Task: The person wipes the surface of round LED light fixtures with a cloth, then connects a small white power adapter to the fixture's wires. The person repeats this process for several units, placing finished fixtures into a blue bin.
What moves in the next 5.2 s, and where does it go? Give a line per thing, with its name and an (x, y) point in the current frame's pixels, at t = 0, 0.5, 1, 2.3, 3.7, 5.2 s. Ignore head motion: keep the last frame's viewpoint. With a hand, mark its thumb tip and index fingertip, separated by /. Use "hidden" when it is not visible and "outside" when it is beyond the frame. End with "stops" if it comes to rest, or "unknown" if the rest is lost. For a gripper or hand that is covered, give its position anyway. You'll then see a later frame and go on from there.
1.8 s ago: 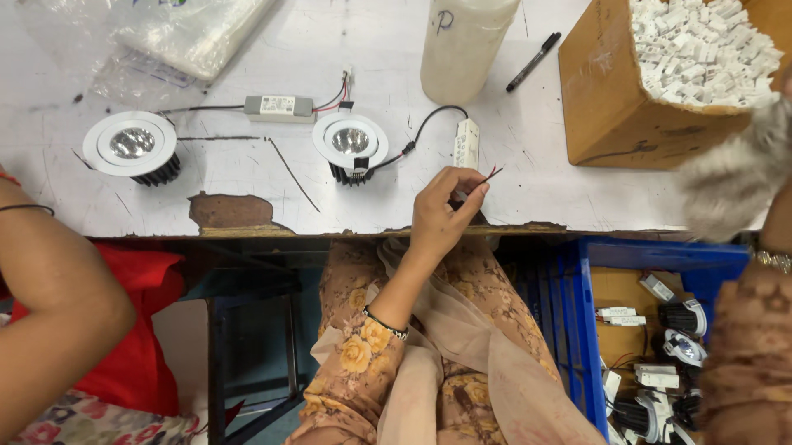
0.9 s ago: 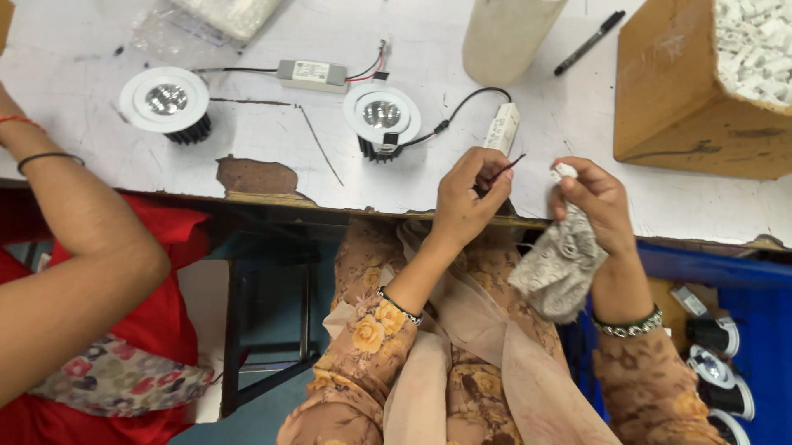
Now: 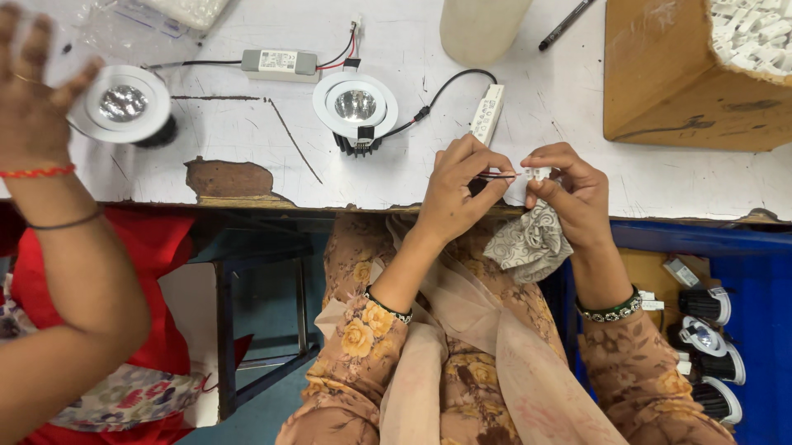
small white wire connector: (536, 173) (528, 177) (529, 174) (528, 167) (524, 173) (517, 171)
grey patterned cloth: (528, 242) (521, 235) (516, 237) (521, 238) (515, 239) (504, 241)
left hand: (507, 182)/(507, 175) (503, 185)/(497, 178) (507, 185)/(497, 175) (506, 169)/(503, 157) (508, 174)/(498, 171) (384, 155)/(290, 89)
right hand: (532, 180)/(530, 165) (520, 182)/(520, 167) (518, 180)/(518, 167) (523, 172)/(521, 160) (512, 173)/(512, 165) (503, 182)/(508, 167)

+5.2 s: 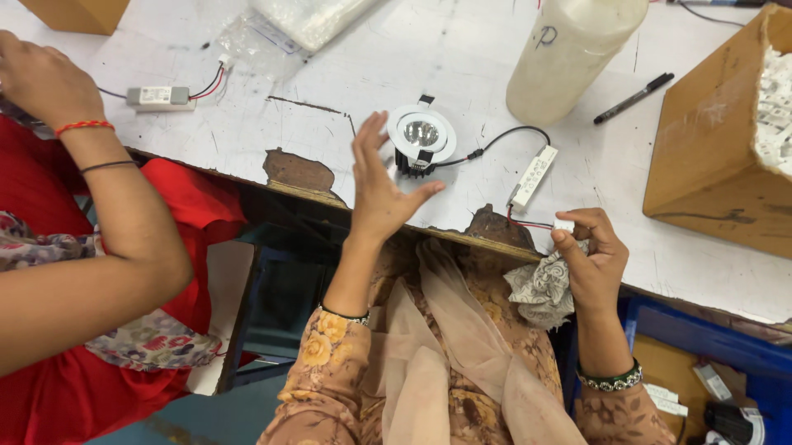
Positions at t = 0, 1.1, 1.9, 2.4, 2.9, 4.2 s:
round white LED downlight: (421, 136) (230, 80) (236, 80) hidden hidden (217, 68)
white power adapter with wires: (533, 177) (387, 137) (397, 133) (387, 129) stops
small white wire connector: (563, 226) (451, 166) (463, 168) (459, 161) stops
grey patterned cloth: (542, 288) (538, 295) (559, 283) (606, 398) outside hidden
left hand: (446, 184)/(380, 113) (271, 95)/(212, 76) (276, 94)/(206, 85) unknown
right hand: (551, 232)/(558, 219) (543, 237)/(550, 220) (567, 227)/(563, 222) (623, 346)/(615, 352) (653, 444)/outside (612, 327)/(620, 344)

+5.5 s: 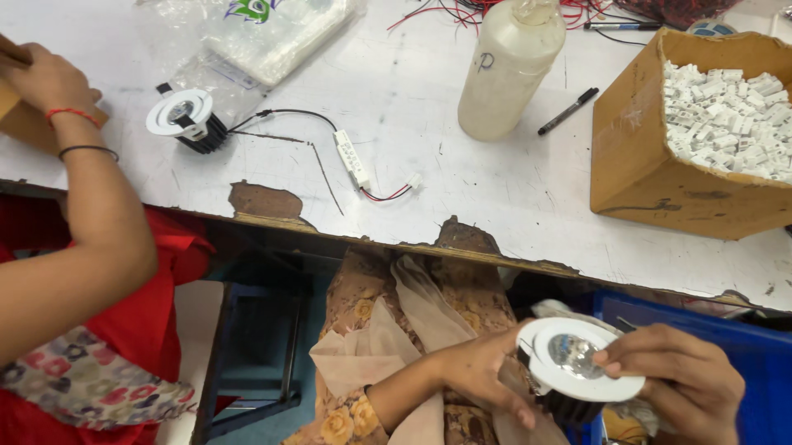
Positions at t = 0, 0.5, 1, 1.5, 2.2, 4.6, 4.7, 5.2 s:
grey patterned cloth: (559, 313) (522, 321) (512, 353) (505, 372) (488, 370) hidden (524, 46) (581, 33)
round white LED downlight: (578, 361) (500, 387) (457, 370) (427, 260) (446, 192) (455, 193) (455, 202) (456, 192)
white power adapter with wires: hidden (474, 310) (434, 341) (414, 356) (438, 352) (437, 330) stops
translucent plastic bottle: (507, 69) (507, 69) (507, 69) (507, 69) (507, 69) (507, 69) (493, 95) (515, 85)
left hand: (528, 425)/(555, 331) outside/(514, 361) (478, 396)/(503, 318) (449, 298)/(450, 247) (459, 213)/(412, 172) (469, 219)/(421, 171) stops
right hand: (617, 380)/(609, 362) (578, 391)/(560, 362) (445, 371)/(430, 333) (420, 367)/(412, 349) (441, 318)/(431, 326) (494, 61)/(520, 38) (485, 78)/(521, 28) (520, 78)/(594, 8)

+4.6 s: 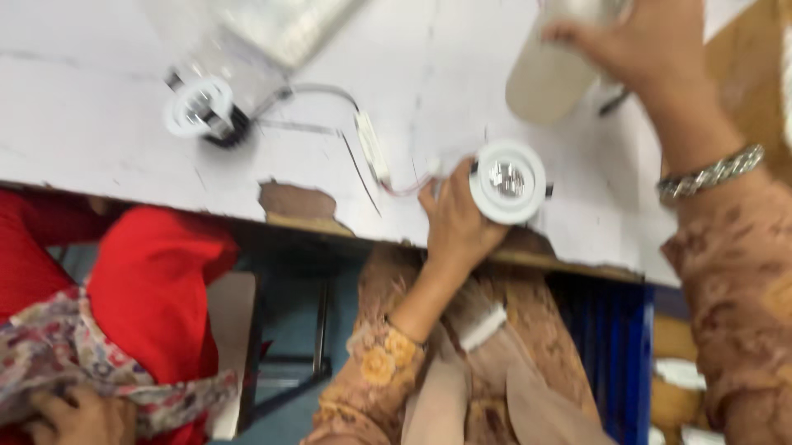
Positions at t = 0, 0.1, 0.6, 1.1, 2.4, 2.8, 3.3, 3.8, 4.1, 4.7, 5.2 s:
grey patterned cloth: hidden outside outside (596, 73) (680, 66) (561, 215) (502, 189) (505, 209) (502, 206) (503, 207) (542, 208)
round white LED downlight: (507, 180) (507, 191) (508, 180) (512, 174) (501, 172) (501, 178) (497, 179) stops
translucent plastic bottle: (557, 62) (560, 59) (599, 53) outside (553, 77) stops
left hand: (520, 209)/(470, 155) (521, 215)/(470, 162) (519, 210)/(473, 155) (522, 203)/(474, 149) (516, 205)/(470, 147) (512, 209)/(471, 150) (498, 212)/(472, 150) (497, 205)/(468, 146) (496, 201)/(466, 149) (498, 207)/(466, 152) (504, 209)/(465, 153)
right hand: (567, 15)/outside (555, 39)/outside (601, 40)/outside outside outside (558, 173)/(557, 152) (493, 216)/(485, 195) (481, 236)/(484, 196) (503, 228)/(484, 195) (501, 228)/(487, 198) (527, 188)/(522, 149)

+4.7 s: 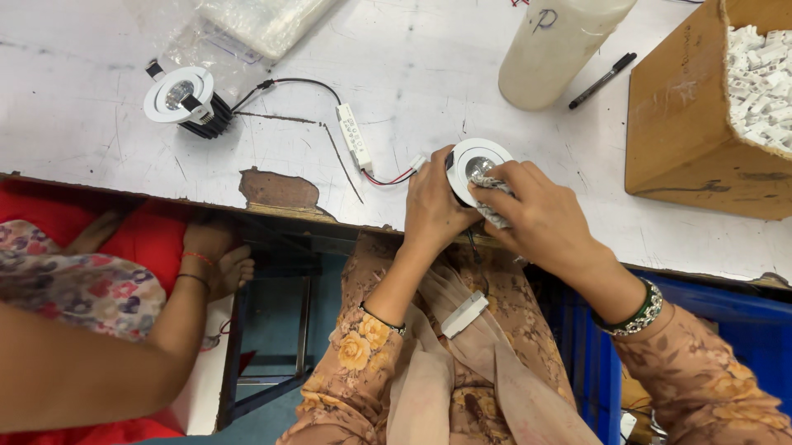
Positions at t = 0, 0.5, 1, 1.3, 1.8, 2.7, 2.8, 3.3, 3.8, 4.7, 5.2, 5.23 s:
grey patterned cloth: (491, 200) (529, 200) (507, 222) (536, 224) (531, 223) (468, 152) (471, 171) (522, 187) (616, 124) (751, 153) (697, 133) (694, 133)
round white LED downlight: (480, 172) (480, 174) (476, 175) (481, 176) (484, 180) (482, 185) (482, 187) (484, 182) (487, 182) (509, 190) (500, 190) (501, 191)
left hand: (486, 202)/(455, 148) (492, 205)/(454, 149) (488, 205)/(455, 150) (487, 213)/(457, 151) (491, 212)/(460, 152) (491, 218)/(460, 151) (493, 218)/(462, 150) (489, 214)/(461, 151) (489, 216)/(464, 154) (506, 225)/(485, 162) stops
right hand: (489, 221)/(477, 191) (514, 180)/(510, 142) (492, 194)/(470, 174) (522, 194)/(493, 178) (523, 209)/(498, 194) (497, 179)/(469, 164) (500, 174)/(465, 163) (538, 188)/(507, 167) (636, 78)/(617, 55) (704, 56)/(703, 50) outside/(772, 29) outside/(769, 30)

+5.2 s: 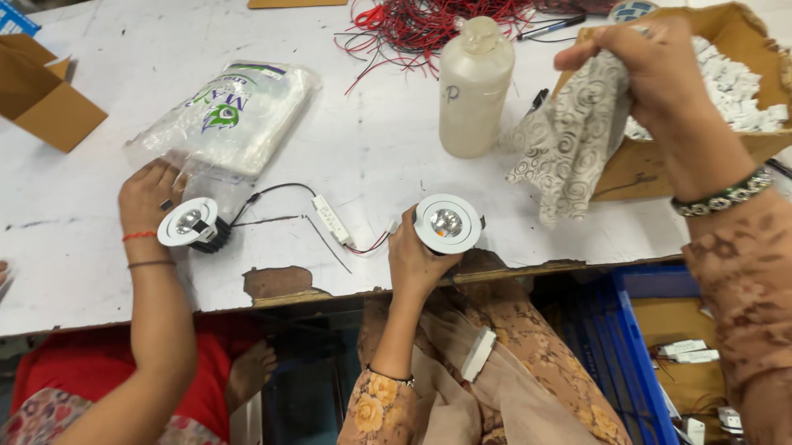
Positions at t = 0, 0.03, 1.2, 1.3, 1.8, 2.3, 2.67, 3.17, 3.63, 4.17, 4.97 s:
grey patterned cloth: (572, 136) (572, 136) (476, 52) (480, 55) (502, 71) (479, 115) (493, 72) (510, 86) (431, 193) (464, 190) (459, 236)
round white LED downlight: (447, 224) (447, 224) (440, 224) (441, 223) (439, 217) (442, 213) (444, 217) (436, 220) stops
translucent plastic bottle: (474, 89) (474, 89) (464, 89) (463, 88) (468, 83) (451, 52) (455, 86) (431, 113) stops
left hand: (462, 248)/(424, 205) (462, 248)/(424, 205) (454, 249)/(413, 205) (454, 248)/(412, 204) (452, 244)/(412, 203) (454, 246)/(415, 201) (456, 249)/(416, 202) (451, 242)/(410, 201) (446, 243)/(408, 200) stops
right hand: (601, 32)/(585, 51) (602, 34)/(585, 52) (462, 50)/(476, 11) (452, 68)/(482, 12) (459, 91)/(502, 24) (515, 42)/(488, 38) (453, 104)/(483, 23) (510, 66)/(501, 60) (456, 192)/(416, 199) (467, 180)/(433, 186) (484, 247)/(443, 239)

